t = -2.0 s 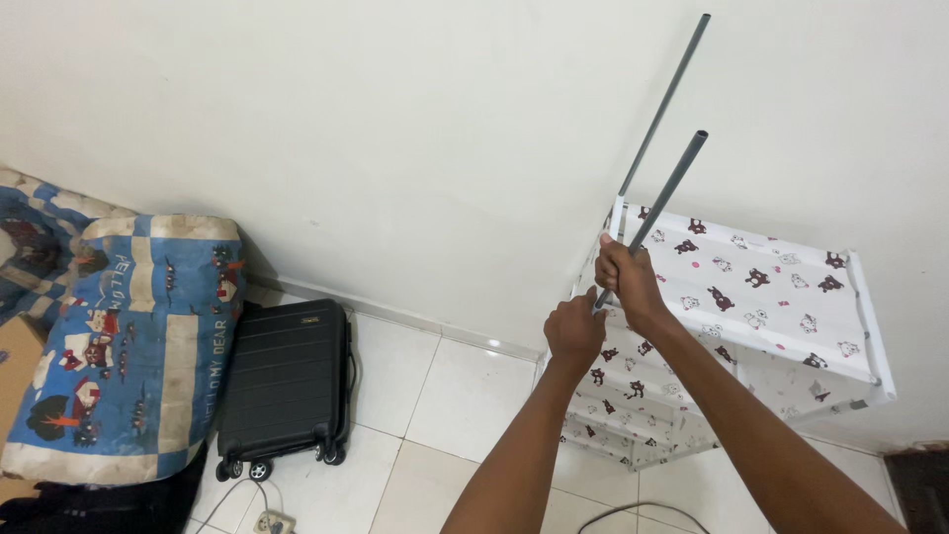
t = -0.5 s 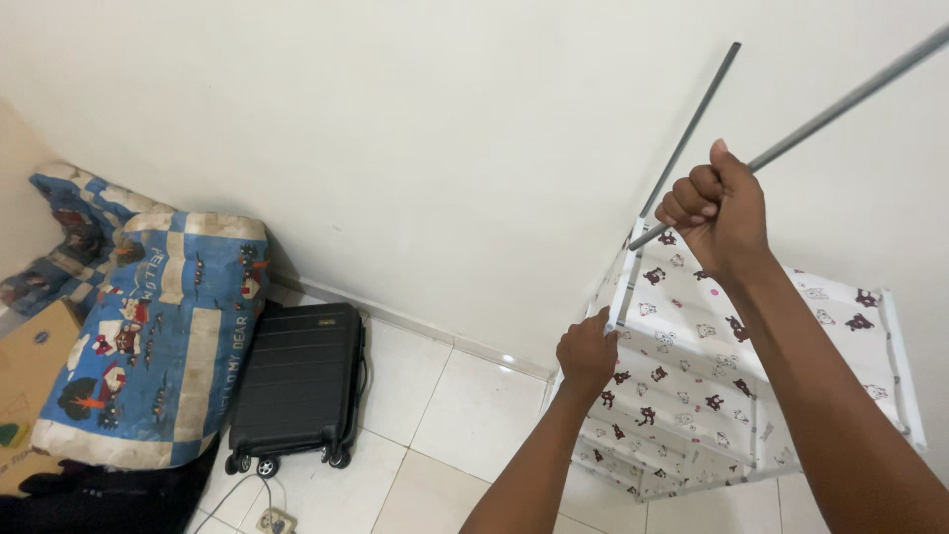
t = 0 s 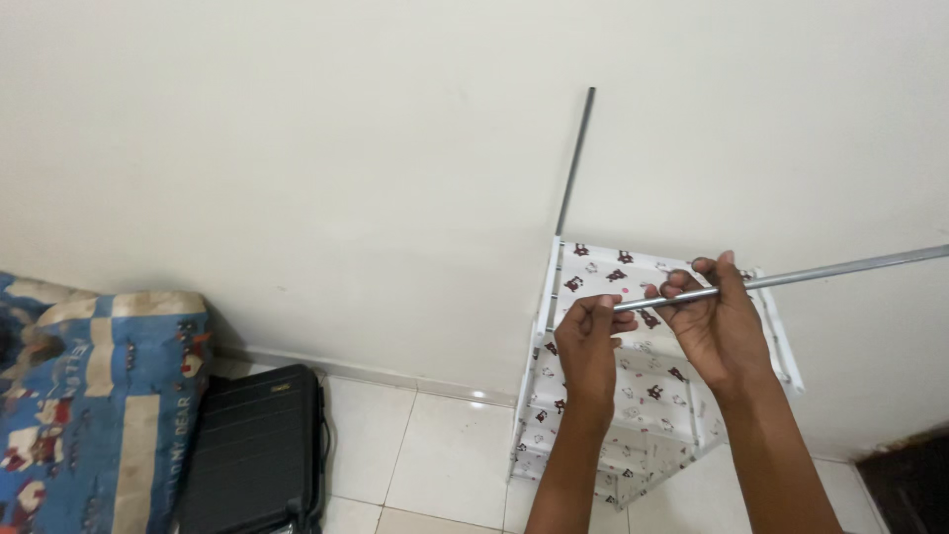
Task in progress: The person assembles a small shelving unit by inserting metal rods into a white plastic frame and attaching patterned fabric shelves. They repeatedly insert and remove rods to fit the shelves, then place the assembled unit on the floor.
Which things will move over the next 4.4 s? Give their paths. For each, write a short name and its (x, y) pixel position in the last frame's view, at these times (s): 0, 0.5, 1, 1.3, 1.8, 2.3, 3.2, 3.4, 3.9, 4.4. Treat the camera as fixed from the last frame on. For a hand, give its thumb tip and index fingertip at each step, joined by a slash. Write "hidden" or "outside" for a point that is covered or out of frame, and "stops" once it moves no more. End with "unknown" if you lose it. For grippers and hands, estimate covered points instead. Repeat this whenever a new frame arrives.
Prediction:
gray metal rod: (771, 280) (940, 436) outside hidden hidden hidden hidden hidden outside hidden
left hand: (605, 299)/(622, 303) (716, 348)/(714, 332) outside outside unknown
right hand: (732, 256)/(704, 268) outside unknown

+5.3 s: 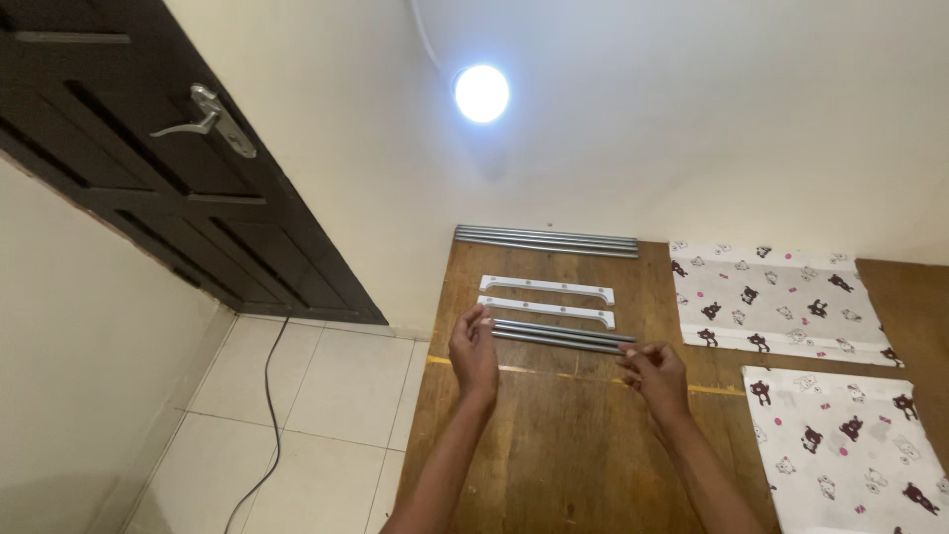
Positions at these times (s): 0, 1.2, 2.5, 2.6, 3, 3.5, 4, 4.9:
left hand: (486, 313)/(484, 304) outside outside outside outside outside outside outside
right hand: (632, 350)/(641, 354) outside outside outside outside outside outside outside

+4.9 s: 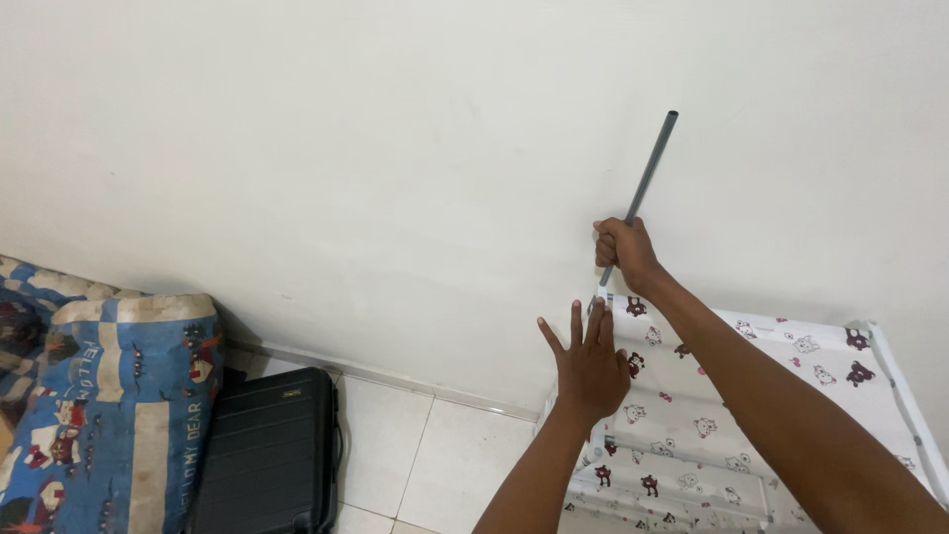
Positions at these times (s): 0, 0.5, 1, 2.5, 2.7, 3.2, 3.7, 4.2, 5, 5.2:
gray metal rod: (639, 197) (637, 192) (644, 200) (877, 265) outside outside hidden hidden hidden hidden
left hand: (621, 354)/(602, 310) (622, 356)/(603, 311) (621, 354)/(601, 310) (644, 280)/(651, 262) (775, 304)/(777, 310) outside unknown
right hand: (599, 218)/(626, 237) (595, 219)/(621, 239) (600, 221)/(611, 254) (808, 223)/(771, 260) outside/(910, 317) outside unknown

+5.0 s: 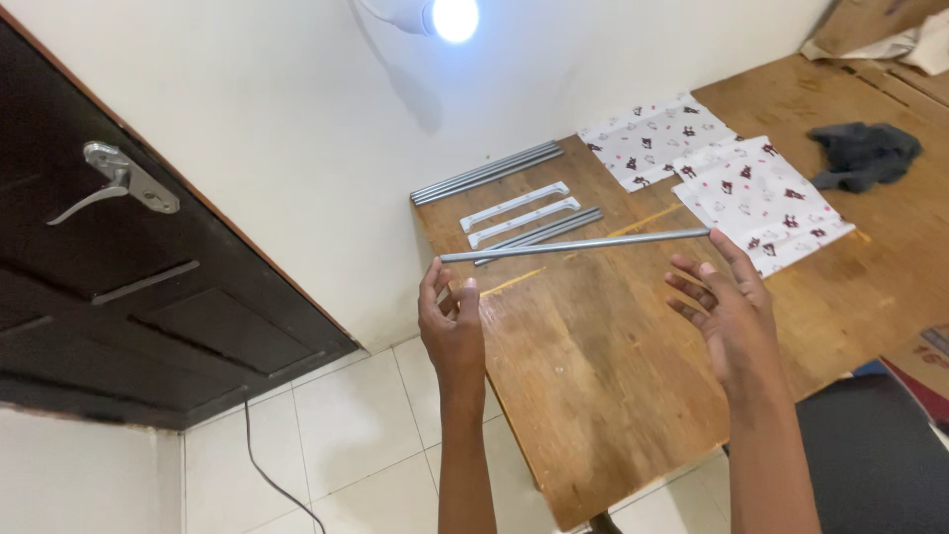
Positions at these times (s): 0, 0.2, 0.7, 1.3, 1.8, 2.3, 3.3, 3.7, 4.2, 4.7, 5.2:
gray metal rod: (575, 245) (604, 213) (587, 235) (550, 252) (547, 245) (551, 236) (584, 245) (584, 245) (584, 245) hidden hidden
left hand: (469, 282)/(437, 258) (485, 271)/(453, 251) (471, 283)/(473, 284) (454, 294)/(467, 302) (455, 290)/(454, 295) (483, 267)/(473, 266) (507, 237)/(485, 232) (484, 204)/(430, 202) (303, 432)/(305, 406) outside outside
right hand: (706, 266)/(713, 231) (708, 243)/(709, 209) (650, 242)/(642, 232) (609, 265)/(603, 258) (609, 264)/(608, 253) (587, 262)/(579, 258) (572, 260)/(557, 256) (576, 196)/(588, 191) (497, 215)/(508, 231) outside outside

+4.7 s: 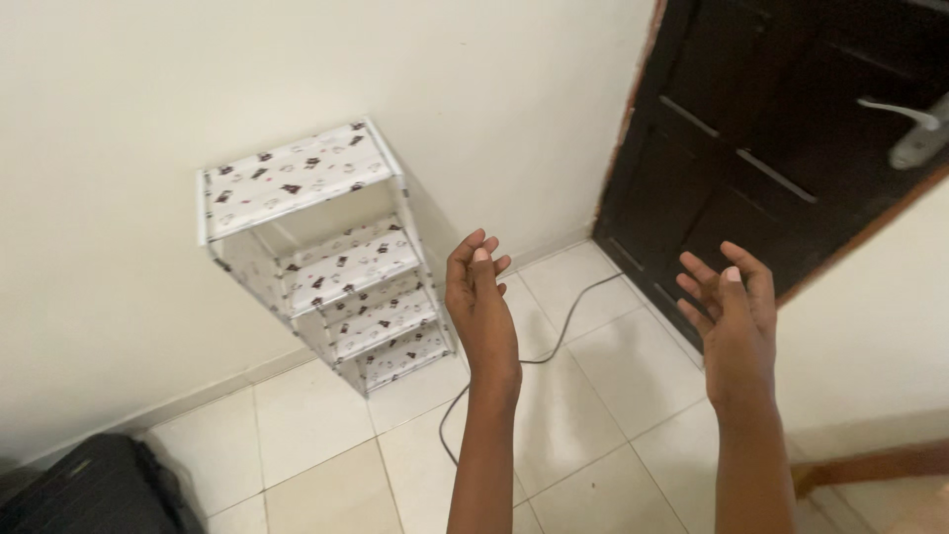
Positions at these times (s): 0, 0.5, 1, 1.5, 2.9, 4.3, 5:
left hand: (481, 253)/(487, 234) (321, 234)/(303, 219) (221, 257)/(209, 261) (245, 246)/(241, 244) (234, 243)/(250, 239) (249, 199)/(254, 190) (252, 193)/(257, 189)
right hand: (732, 270)/(721, 247) (488, 187)/(488, 167) (319, 188)/(312, 187) (247, 232)/(224, 237) (248, 244)/(237, 240) (232, 179)/(255, 185) (249, 188)/(268, 193)

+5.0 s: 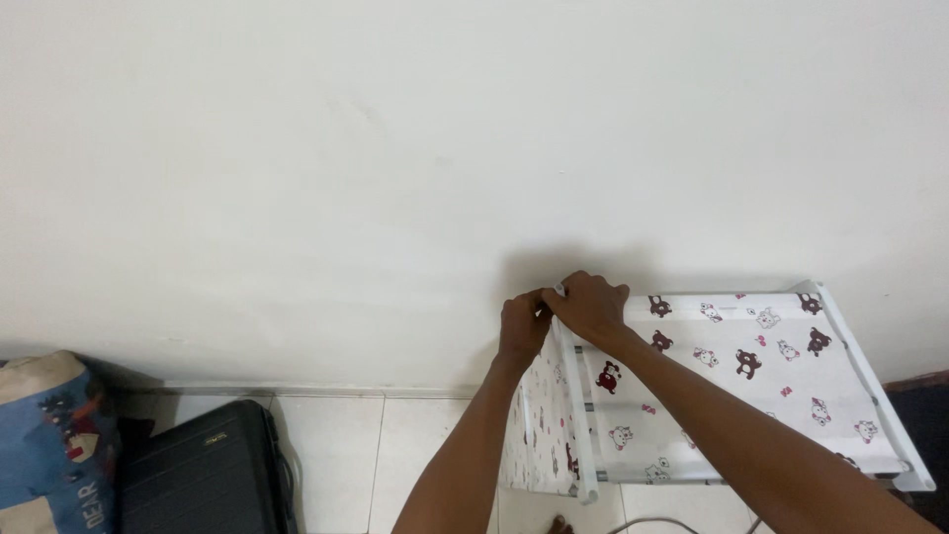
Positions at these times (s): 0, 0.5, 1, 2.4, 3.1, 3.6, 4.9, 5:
left hand: (547, 303)/(553, 297) (545, 306)/(551, 299) (546, 306)/(550, 299) (774, 344)/(773, 286) (766, 300)/(740, 288) (756, 305)/(743, 300) (816, 469)/(828, 452) (810, 456)/(822, 443)
right hand: (547, 294)/(565, 310) (546, 294)/(565, 314) (547, 294)/(569, 316) (901, 358)/(895, 338) (786, 314)/(767, 299) (739, 313)/(732, 317) (794, 474)/(782, 461) (792, 461)/(783, 451)

